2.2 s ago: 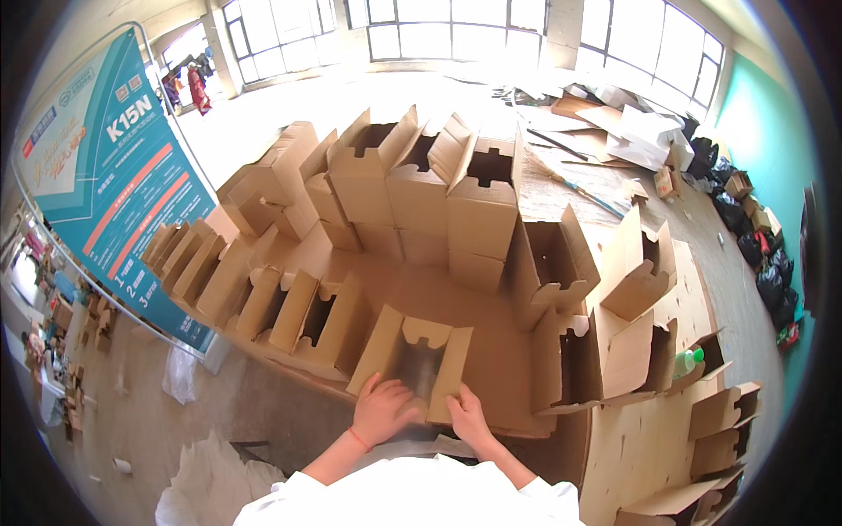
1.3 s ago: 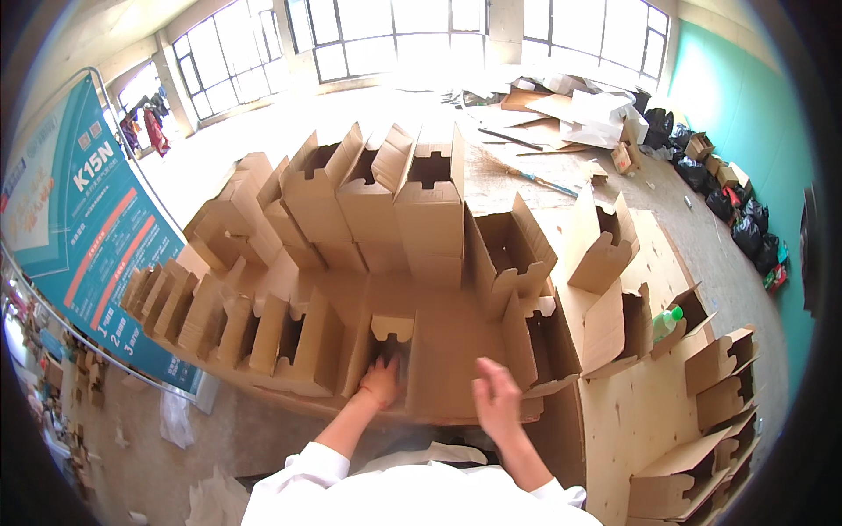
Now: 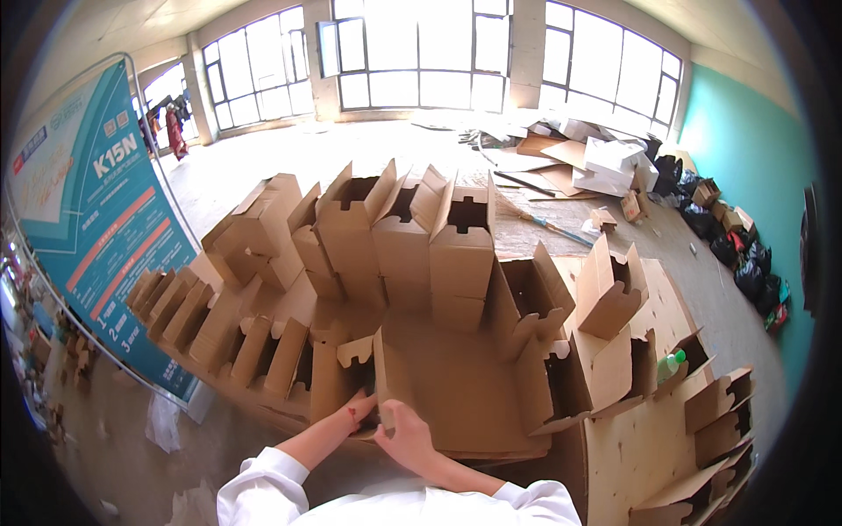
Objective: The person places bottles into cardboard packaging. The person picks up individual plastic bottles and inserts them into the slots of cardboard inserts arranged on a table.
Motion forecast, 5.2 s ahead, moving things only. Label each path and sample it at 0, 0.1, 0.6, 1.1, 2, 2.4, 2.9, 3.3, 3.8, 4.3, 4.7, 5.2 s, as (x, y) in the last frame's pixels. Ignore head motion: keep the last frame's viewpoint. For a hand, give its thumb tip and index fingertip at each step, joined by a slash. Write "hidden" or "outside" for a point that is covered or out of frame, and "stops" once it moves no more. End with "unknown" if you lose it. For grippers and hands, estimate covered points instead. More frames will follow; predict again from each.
cardboard box with notched flaps: (555, 384) (555, 384) (555, 384) (555, 384) (533, 388) (509, 404) (518, 407) (523, 403) (513, 400) (514, 403) (558, 404) (559, 402)
cardboard box with notched flaps: (359, 377) (354, 379) (372, 397) (390, 385) (369, 386) stops
clear bottle with green cap: hidden (371, 377) (370, 398) (366, 383) (528, 420) (496, 415) (507, 422) hidden hidden hidden hidden hidden
left hand: (388, 393)/(376, 385) (386, 393)/(370, 382) (361, 381)/(378, 390) (358, 393)/(365, 378) (542, 417)/(540, 385) (521, 411)/(493, 390) (527, 441)/(521, 406) (530, 426)/(528, 399) (498, 451)/(500, 417) (502, 428)/(487, 401) (546, 439)/(530, 404) (552, 430)/(534, 393)
right hand: (380, 424)/(386, 405) (389, 429)/(391, 414) (405, 432)/(410, 421) (375, 422)/(380, 412) (558, 422)/(559, 425) (529, 431)/(532, 417) (541, 430)/(540, 424) (546, 432)/(550, 418) (494, 455)/(498, 428) (507, 444)/(534, 415) (556, 432)/(573, 413) (561, 428)/(575, 411)

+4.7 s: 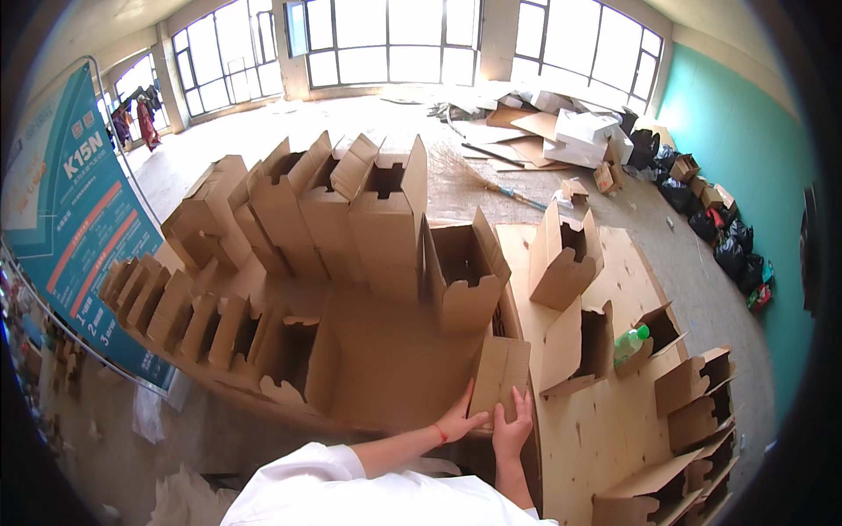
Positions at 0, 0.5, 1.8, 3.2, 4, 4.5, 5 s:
cardboard box with notched flaps: (292, 358) (292, 358) (352, 355) (447, 377) stops
cardboard box with notched flaps: (241, 335) (241, 335) (241, 335) (254, 340) (261, 336) (263, 335) (256, 342)
clear bottle with green cap: hidden hidden hidden hidden (279, 341) (269, 333) (256, 337)
left hand: (489, 415)/(473, 376) (494, 405)/(475, 365) (328, 400)/(293, 370) (262, 372)/(258, 362) (273, 366)/(277, 361) (284, 344)/(277, 344) (249, 323)/(264, 334)
right hand: (498, 407)/(516, 388) (503, 403)/(517, 385) (382, 391)/(389, 362) (364, 415)/(368, 391) (266, 387)/(255, 367) (280, 390)/(270, 374) (282, 400)/(278, 395)

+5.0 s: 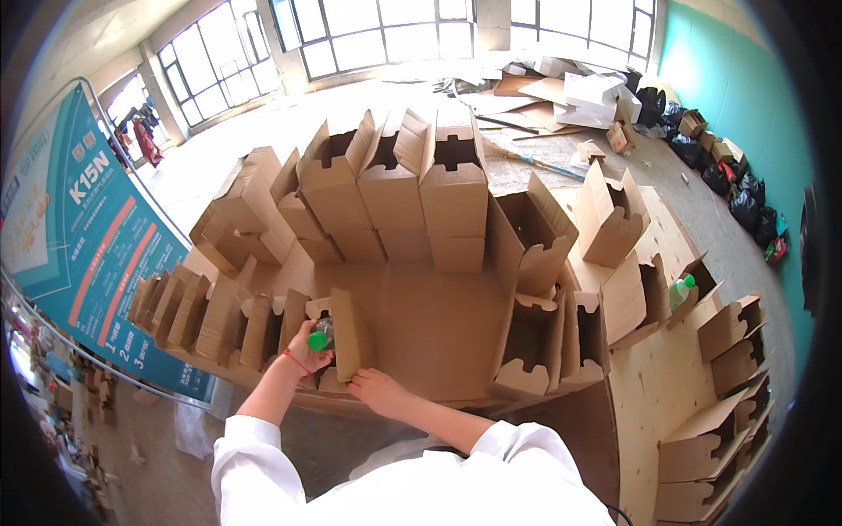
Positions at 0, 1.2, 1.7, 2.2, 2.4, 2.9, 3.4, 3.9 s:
cardboard box with notched flaps: (530, 342) (522, 332) (520, 332) (519, 332) (514, 333) (534, 335) stops
cardboard box with notched flaps: (325, 338) (344, 323) (344, 323) (344, 323) (344, 323) (344, 323) (426, 336) (463, 345)
cardboard box with notched flaps: (264, 334) (264, 334) (264, 334) (264, 334) (264, 334) (264, 334) (264, 334) (283, 340)
clear bottle with green cap: (321, 333) (514, 348) hidden hidden hidden hidden hidden hidden
left hand: (313, 319)/(330, 328) (521, 352)/(498, 328) (523, 369)/(535, 336) (509, 363)/(506, 336) (497, 357)/(483, 343) (397, 333)/(374, 309) (449, 361)/(437, 367) (279, 333)/(275, 321)
right hand: (361, 394)/(356, 390) (540, 372)/(540, 344) (538, 376)/(553, 341) (520, 388)/(517, 368) (520, 393)/(521, 371) (511, 391)/(513, 367) (458, 368)/(478, 333) (485, 356)/(505, 325)

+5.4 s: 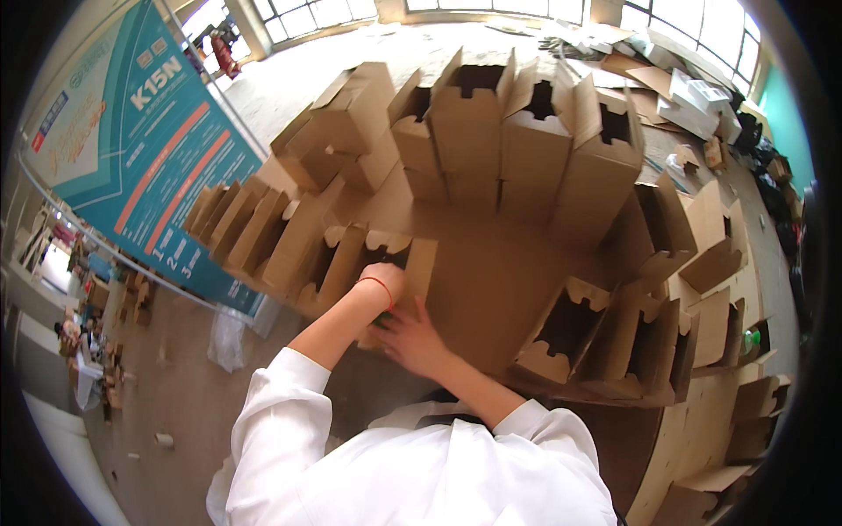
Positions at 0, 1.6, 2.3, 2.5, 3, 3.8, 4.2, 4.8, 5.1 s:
cardboard box with notched flaps: (566, 331) (556, 319) (547, 321) (539, 312) (537, 314) (583, 322) (584, 329) (582, 334) (575, 330)
cardboard box with notched flaps: (391, 276) (375, 279) (375, 279) (375, 279) (375, 279) (375, 279) (372, 280) (531, 313) (521, 316)
clear bottle with green cap: hidden (550, 334) (521, 309) hidden hidden hidden hidden hidden hidden
left hand: (388, 301)/(389, 283) (572, 342)/(554, 299) (534, 346)/(531, 326) (537, 342)/(537, 323) (523, 357)/(531, 332) (564, 347)/(554, 316) (392, 295)/(378, 281) (518, 357)/(528, 336) (319, 267)/(324, 264)
right hand: (387, 347)/(373, 327) (573, 370)/(580, 340) (563, 371)/(567, 342) (562, 372)/(568, 343) (529, 381)/(550, 341) (557, 373)/(573, 348) (563, 366)/(575, 345) (563, 355)/(583, 322) (559, 355)/(573, 327)

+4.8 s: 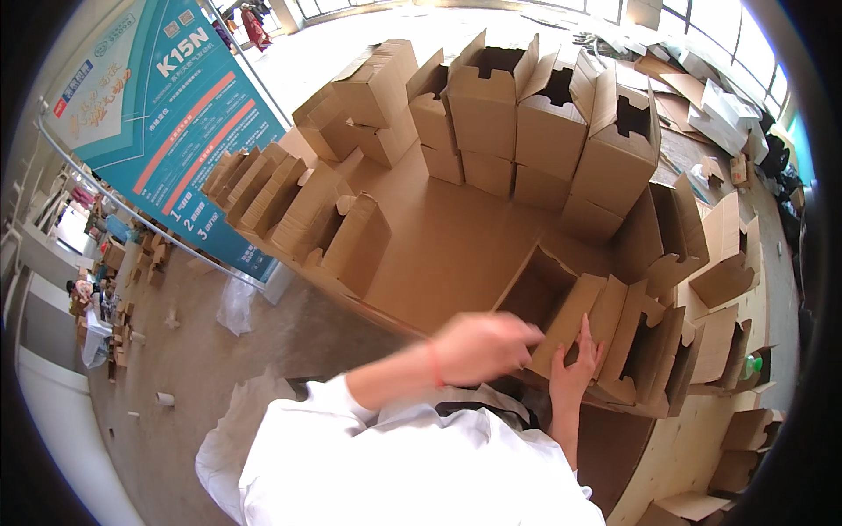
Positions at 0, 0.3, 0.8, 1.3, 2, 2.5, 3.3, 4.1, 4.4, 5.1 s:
cardboard box with notched flaps: (333, 237) (334, 237) (341, 234) (352, 218) (344, 244) (343, 255) stops
clear bottle with green cap: hidden hidden hidden (355, 232) (333, 219) (366, 188) (517, 332) (532, 308) (532, 308) hidden
left hand: (512, 342)/(524, 321) (331, 234)/(336, 231) (345, 263)/(345, 253) (347, 243)/(344, 217) (343, 223)/(326, 199) (316, 200)/(313, 191) (516, 352)/(515, 322) (504, 355)/(513, 330) (482, 342)/(502, 301) (492, 313)/(491, 281)
right hand: (560, 347)/(585, 316) (556, 346)/(574, 319) (557, 346)/(576, 321) (558, 346)/(572, 323) (555, 346)/(566, 325) (556, 345)/(566, 326) (548, 347)/(557, 330) (545, 347)/(553, 331) (545, 349)/(555, 332) (496, 356)/(505, 335)

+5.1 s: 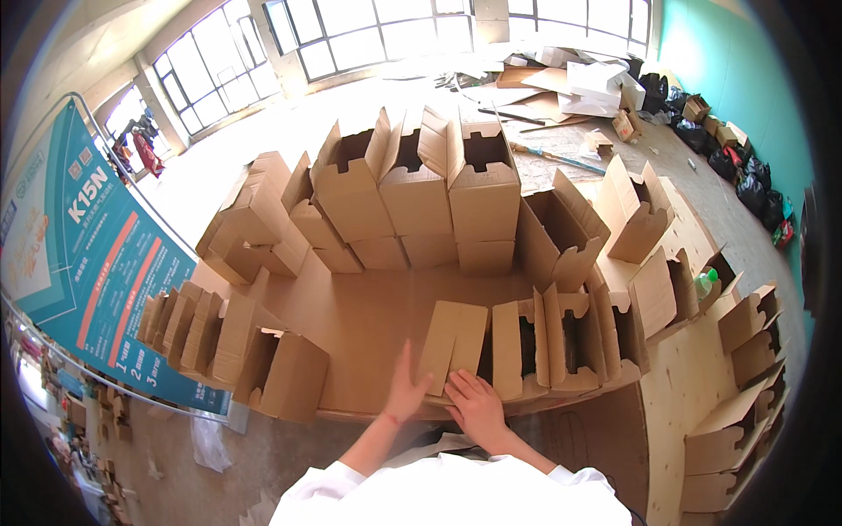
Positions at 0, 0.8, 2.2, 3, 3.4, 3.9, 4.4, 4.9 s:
cardboard box with notched flaps: (276, 368) (272, 365) (400, 363) stops
cardboard box with notched flaps: (204, 335) (204, 335) (243, 343) (278, 356) stops
clear bottle with green cap: hidden hidden hidden hidden hidden hidden (253, 357) (388, 392)
left hand: (430, 374)/(418, 347) (293, 381)/(274, 365) (246, 359)/(217, 347) (271, 366)/(279, 369) (308, 402)/(300, 390) (295, 374)/(286, 366) (207, 379)/(237, 357) (363, 394)/(372, 383)
right hand: (450, 409)/(449, 387) (447, 404)/(451, 377) (429, 401)/(428, 364) stops

